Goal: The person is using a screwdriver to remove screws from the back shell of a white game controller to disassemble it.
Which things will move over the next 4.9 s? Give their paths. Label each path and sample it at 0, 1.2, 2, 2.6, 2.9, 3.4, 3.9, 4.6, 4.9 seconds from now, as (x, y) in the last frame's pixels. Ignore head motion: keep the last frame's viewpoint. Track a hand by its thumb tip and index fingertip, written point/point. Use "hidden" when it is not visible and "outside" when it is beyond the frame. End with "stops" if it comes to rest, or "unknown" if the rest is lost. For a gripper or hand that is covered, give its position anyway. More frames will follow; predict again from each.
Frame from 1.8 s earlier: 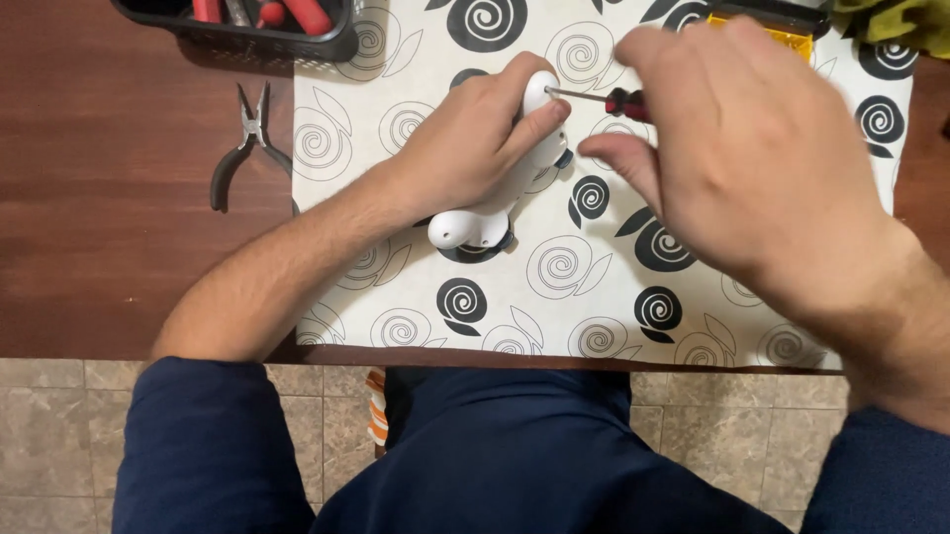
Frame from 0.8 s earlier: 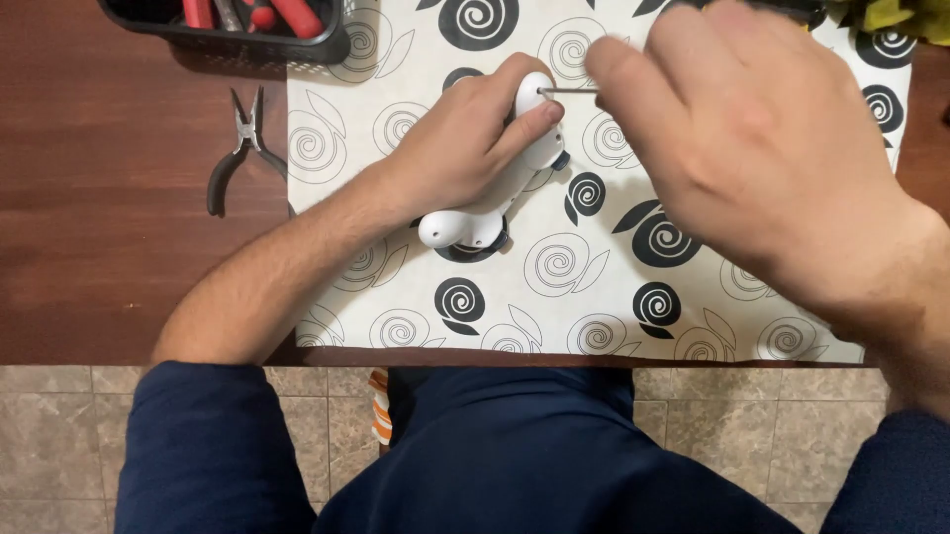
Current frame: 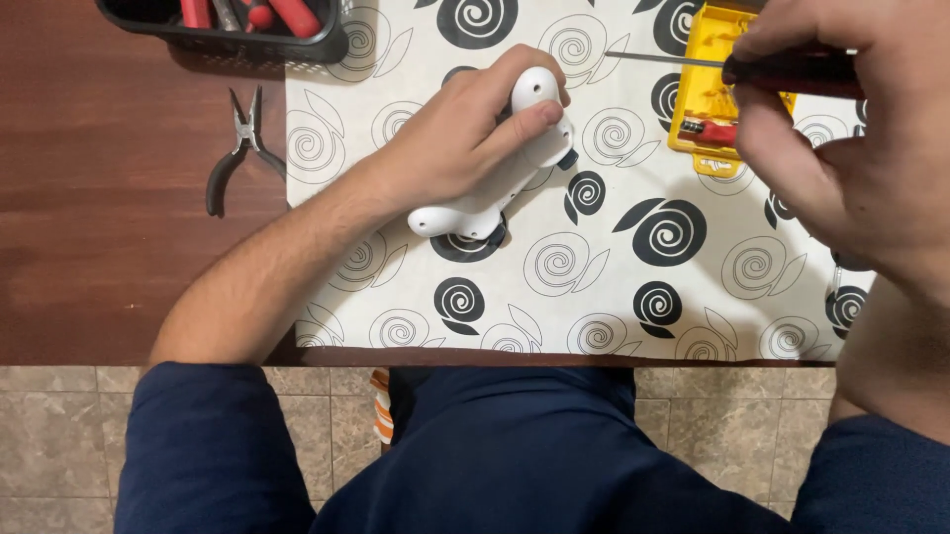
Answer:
white game controller: (502, 172) (501, 163) (527, 160) (487, 156) (482, 157) (483, 150) (489, 149) (488, 131) (475, 115)
red and black screwdriver: (742, 68) (741, 101) (717, 103) (720, 113) (714, 113) hidden hidden hidden (629, 59)
left hand: (553, 107)/(557, 94) (540, 115)/(560, 68) (554, 144)/(537, 68) (558, 119)/(550, 52) (557, 125)/(548, 55) (533, 108)/(553, 40) (539, 114)/(545, 48) (519, 104)/(537, 23) (496, 116)/(505, 40)
right hand: (739, 89)/(764, 36) (747, 111)/(811, 108) (721, 111)/(774, 92) (727, 107)/(768, 92) (727, 108)/(761, 90) (525, 110)/(546, 43) (520, 89)/(553, 54) (530, 57)/(542, 27) (654, 8)/outside

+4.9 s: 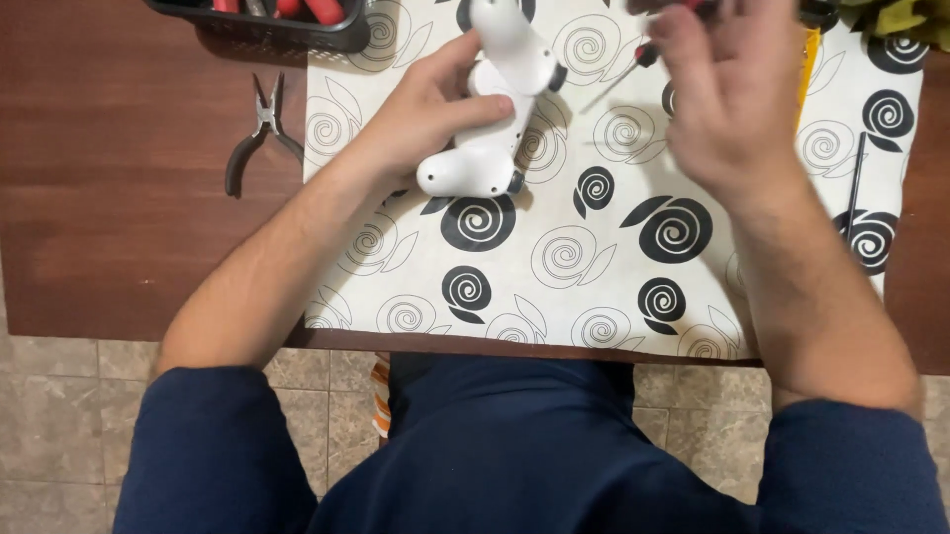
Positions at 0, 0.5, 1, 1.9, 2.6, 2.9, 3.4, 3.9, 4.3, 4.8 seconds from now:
red and black screwdriver: (647, 53) (632, 131) (576, 144) (558, 116) (538, 115) (529, 114) (515, 114) hidden hidden hidden
left hand: (514, 108)/(526, 36) (507, 96)/(506, 34) (507, 93)/(503, 38) (498, 85)/(491, 30) (496, 80)/(490, 27) stops
right hand: (673, 5)/outside (648, 132)/(666, 120) (571, 166)/(581, 131) (563, 115)/(550, 95) (535, 161)/(516, 105) (569, 138)/(523, 96) (565, 112)/(537, 96) (547, 126)/(517, 108) (556, 127)/(521, 108) (539, 138)/(539, 93)

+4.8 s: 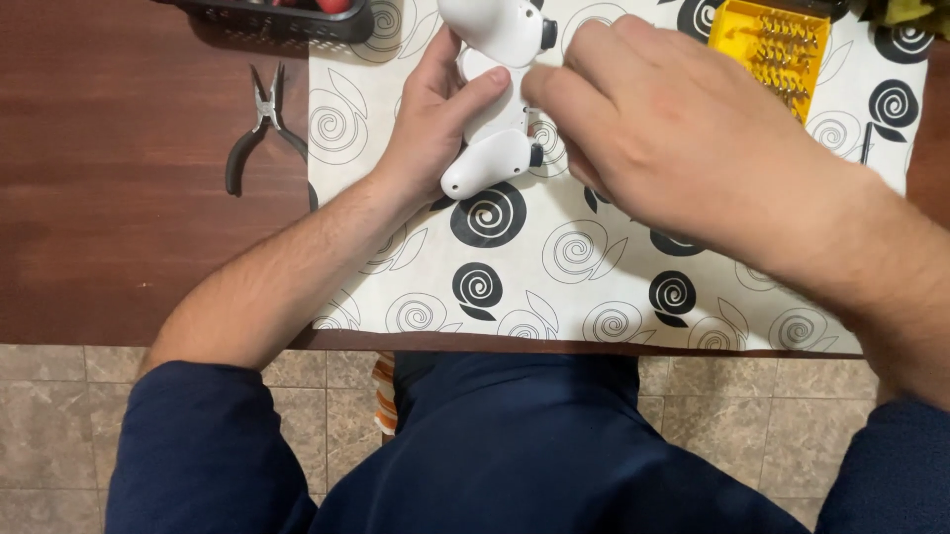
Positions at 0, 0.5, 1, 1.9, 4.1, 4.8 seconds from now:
white game controller: (496, 96) (497, 94) (498, 93) (499, 88) (473, 60) (472, 69)
red and black screwdriver: hidden (550, 107) (544, 103) (677, 86) (607, 148) (671, 124)
left hand: (506, 71)/(500, 11) (503, 69)/(498, 12) (507, 69)/(499, 11) (509, 64)/(493, 12) (467, 27)/outside (465, 28)/(462, 6)
right hand: (561, 131)/(562, 84) (540, 124)/(580, 75) (605, 102)/(564, 70) (683, 96)/(674, 70) unknown

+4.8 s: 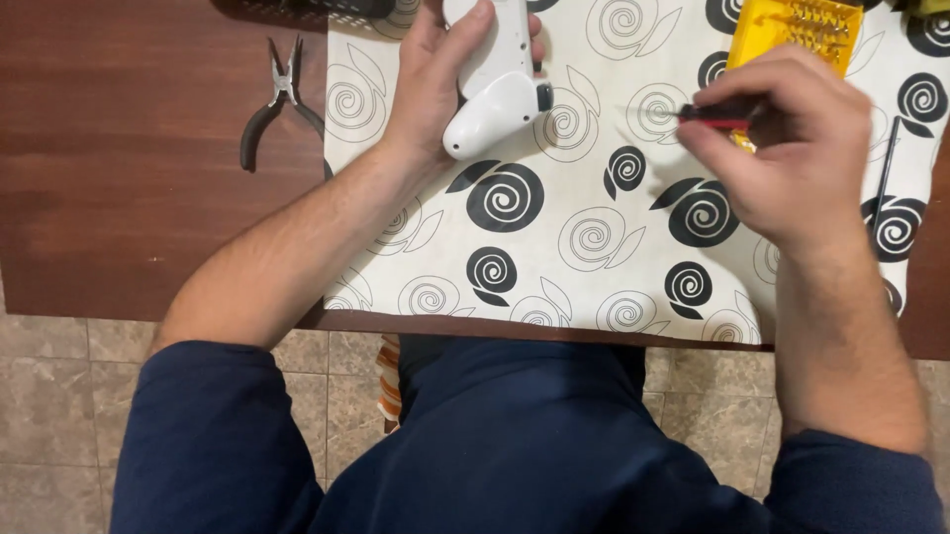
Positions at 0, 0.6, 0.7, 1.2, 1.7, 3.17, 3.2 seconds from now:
red and black screwdriver: (693, 114) (580, 130) (577, 129) (551, 123) (549, 126) hidden hidden
left hand: (489, 9)/outside (494, 11)/(488, 10) (495, 10)/(489, 7) (506, 17)/(495, 14) (504, 14)/(492, 16) (499, 10)/(487, 22) (499, 11)/(492, 26)
right hand: (675, 118)/(700, 97) (581, 138)/(600, 106) (577, 137)/(593, 106) (590, 129)/(569, 107) (583, 143)/(558, 115) (560, 154)/(530, 132) (549, 152)/(546, 114)

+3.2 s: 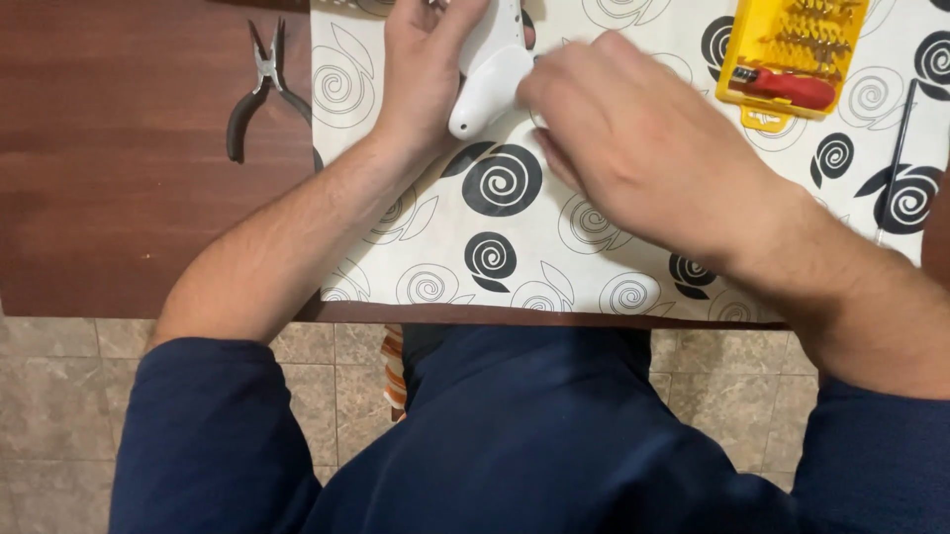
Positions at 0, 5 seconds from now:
white game controller: (494, 33) (536, 55)
left hand: outside (531, 25)/(559, 8)
right hand: (545, 132)/(541, 92) outside

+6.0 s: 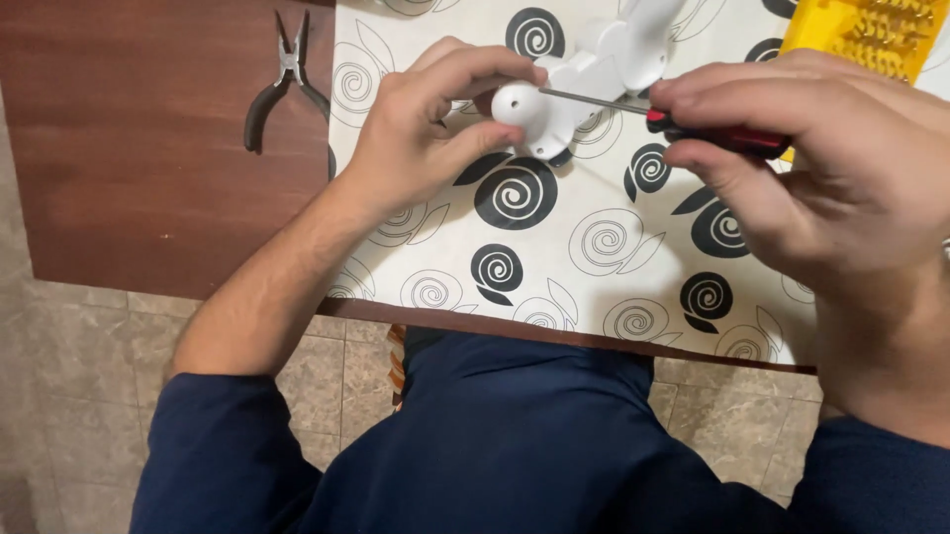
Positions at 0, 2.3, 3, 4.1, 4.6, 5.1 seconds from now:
white game controller: (591, 77) (518, 123) (527, 128) (527, 112) (535, 111) (542, 102)
red and black screwdriver: (663, 117) hidden hidden hidden hidden (503, 23)
left hand: (527, 130)/(528, 69) (499, 101)/(472, 68) (503, 100)/(473, 86) (507, 100)/(492, 32) (508, 98)/(486, 54) (518, 103)/(498, 32)

